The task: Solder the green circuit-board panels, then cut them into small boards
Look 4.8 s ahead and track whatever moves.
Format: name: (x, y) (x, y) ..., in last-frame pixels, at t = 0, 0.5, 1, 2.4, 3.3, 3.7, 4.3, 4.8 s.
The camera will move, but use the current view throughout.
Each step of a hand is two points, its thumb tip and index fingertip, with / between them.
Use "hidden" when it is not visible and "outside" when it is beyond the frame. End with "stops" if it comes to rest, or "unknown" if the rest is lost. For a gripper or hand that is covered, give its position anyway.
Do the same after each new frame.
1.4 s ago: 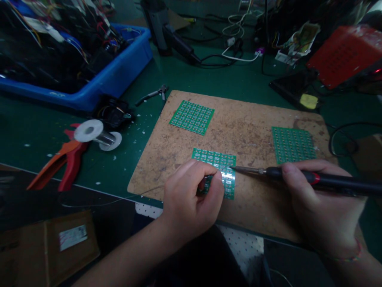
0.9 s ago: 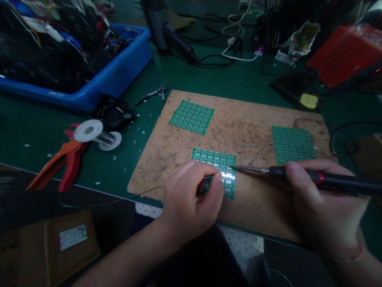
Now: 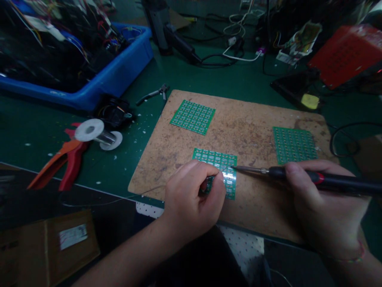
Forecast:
black and red soldering iron: (315, 178) (315, 179) (319, 179) (316, 180) (318, 180) (318, 180) (317, 180) (329, 182)
left hand: (218, 178)/(218, 185) (218, 178)/(218, 185) (222, 180)/(221, 187) (222, 180)/(222, 186) (224, 180)/(224, 187) (224, 180)/(224, 186) (226, 180)/(225, 186) (217, 179)/(222, 172)
right hand: (285, 166)/(288, 173) (285, 166)/(288, 173) (287, 165)/(292, 174) (285, 167)/(290, 175) (289, 166)/(293, 174) (286, 166)/(290, 173) (286, 168)/(290, 175) (300, 167)/(302, 175)

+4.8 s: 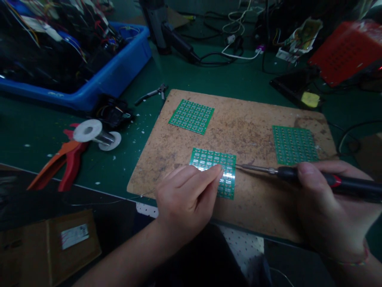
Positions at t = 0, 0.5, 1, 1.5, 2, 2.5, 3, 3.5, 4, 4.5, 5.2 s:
black and red soldering iron: (329, 182) (321, 181) (313, 179) (311, 179) (311, 179) (317, 180) (317, 180) (317, 180) (315, 180) (314, 180) (324, 180)
thin solder wire strand: (226, 166) (219, 174) (222, 175) (222, 174) (222, 173) (222, 171) (218, 171) (222, 175) (225, 173) (225, 173) (224, 167)
left hand: (215, 179)/(220, 171) (215, 182)/(216, 188) (216, 182)/(217, 187) (216, 182)/(217, 186) (217, 181)/(218, 185) (217, 178)/(217, 181) (215, 187)/(217, 181) (217, 181)/(216, 187) (220, 181)/(219, 187) (221, 179)/(220, 185) (215, 179)/(220, 175)
right hand: (299, 167)/(302, 174) (289, 166)/(292, 173) (283, 168)/(286, 174) (282, 170)/(286, 175) (281, 168)/(285, 174) (285, 167)/(289, 174) (286, 167)/(289, 174) (286, 168)/(290, 175) (282, 168)/(287, 175) (282, 170)/(286, 175) (293, 167)/(296, 174)

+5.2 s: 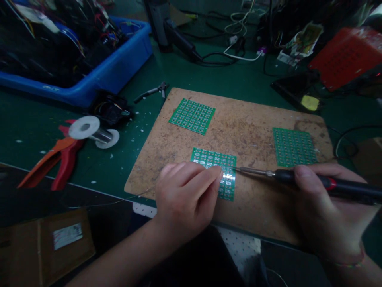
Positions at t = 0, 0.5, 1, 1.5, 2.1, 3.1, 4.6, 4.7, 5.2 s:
black and red soldering iron: (325, 183) (324, 184) (319, 184) (316, 183) (317, 183) (318, 183) (349, 219) (343, 207) (318, 196)
thin solder wire strand: (225, 168) (226, 175) (228, 176) (228, 175) (228, 174) (229, 174) (204, 183) (207, 184) (213, 182)
left hand: (216, 180)/(221, 176) (220, 184)/(220, 185) (222, 185)/(221, 188) (222, 184)/(222, 188) (223, 183)/(221, 187) (225, 182)/(224, 184) (195, 189)/(198, 186) (202, 191)/(204, 192) (207, 188)/(203, 197)
right hand: (295, 170)/(297, 177) (292, 169)/(295, 176) (288, 170)/(292, 178) (286, 171)/(289, 178) (284, 171)/(289, 178) (287, 171)/(291, 178) (313, 191)/(313, 202) (312, 181)/(306, 187) (289, 176)/(290, 184)

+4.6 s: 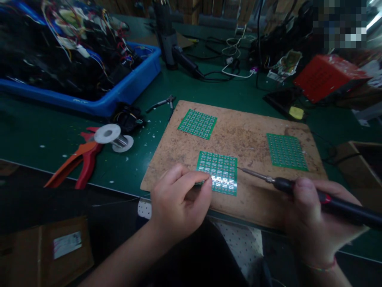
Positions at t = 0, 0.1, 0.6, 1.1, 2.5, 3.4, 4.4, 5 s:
black and red soldering iron: (322, 198) (318, 189) (301, 184) (293, 184) (291, 184) (293, 183) (298, 185) (294, 184)
thin solder wire strand: (213, 177) (215, 177) (219, 177) (218, 177) (220, 175) (222, 175) stops
left hand: (206, 182)/(208, 179) (212, 183)/(213, 183) (215, 183)/(212, 189) (215, 183)/(212, 189) (214, 181)/(214, 188) (216, 180)/(216, 187) (217, 177)/(216, 183) (219, 178)/(219, 185)
right hand: (297, 179)/(298, 189) (296, 172)/(293, 178) (279, 170)/(281, 177) (270, 171)/(275, 179) (269, 172)/(274, 179) (271, 171)/(274, 178) (277, 171)/(280, 179) (274, 172)/(276, 178)

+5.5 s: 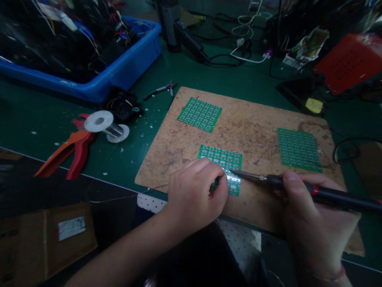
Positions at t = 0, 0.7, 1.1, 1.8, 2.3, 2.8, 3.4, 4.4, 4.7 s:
black and red soldering iron: (310, 190) (311, 190) (316, 190) (313, 190) (313, 191) (322, 192) (310, 191) stops
right hand: (285, 173)/(287, 181) (285, 173)/(288, 182) (292, 173)/(292, 181) (287, 173)/(288, 181) (286, 173)/(287, 182) (294, 173)/(295, 182) (283, 174)/(286, 181) (280, 173)/(284, 180) (279, 172)/(283, 181)

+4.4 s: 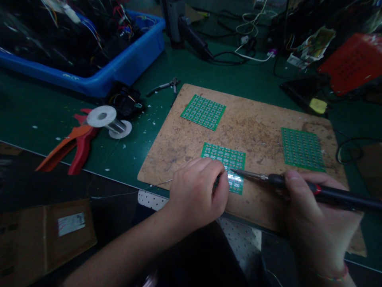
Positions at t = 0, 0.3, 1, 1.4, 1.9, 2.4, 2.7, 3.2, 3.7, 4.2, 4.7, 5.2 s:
black and red soldering iron: (313, 190) (314, 190) (325, 191) (318, 190) (315, 189) (315, 189) (315, 189) (318, 190) stops
left hand: (224, 174)/(222, 180) (224, 174)/(222, 180) (218, 180)/(219, 185) (222, 187)/(219, 194) (222, 187)/(219, 193) (223, 186)/(221, 192) (223, 184)/(221, 189) (226, 183)/(224, 190) (226, 181)/(223, 189) (227, 181)/(224, 189) (229, 181)/(225, 188) (229, 179)/(226, 185)
right hand: (286, 172)/(289, 179) (285, 171)/(288, 180) (299, 172)/(297, 179) (291, 172)/(293, 179) (288, 172)/(291, 179) (288, 171)/(291, 180) (289, 172)/(291, 180) (292, 172)/(293, 180) (291, 172)/(292, 180) (290, 172)/(293, 181) stops

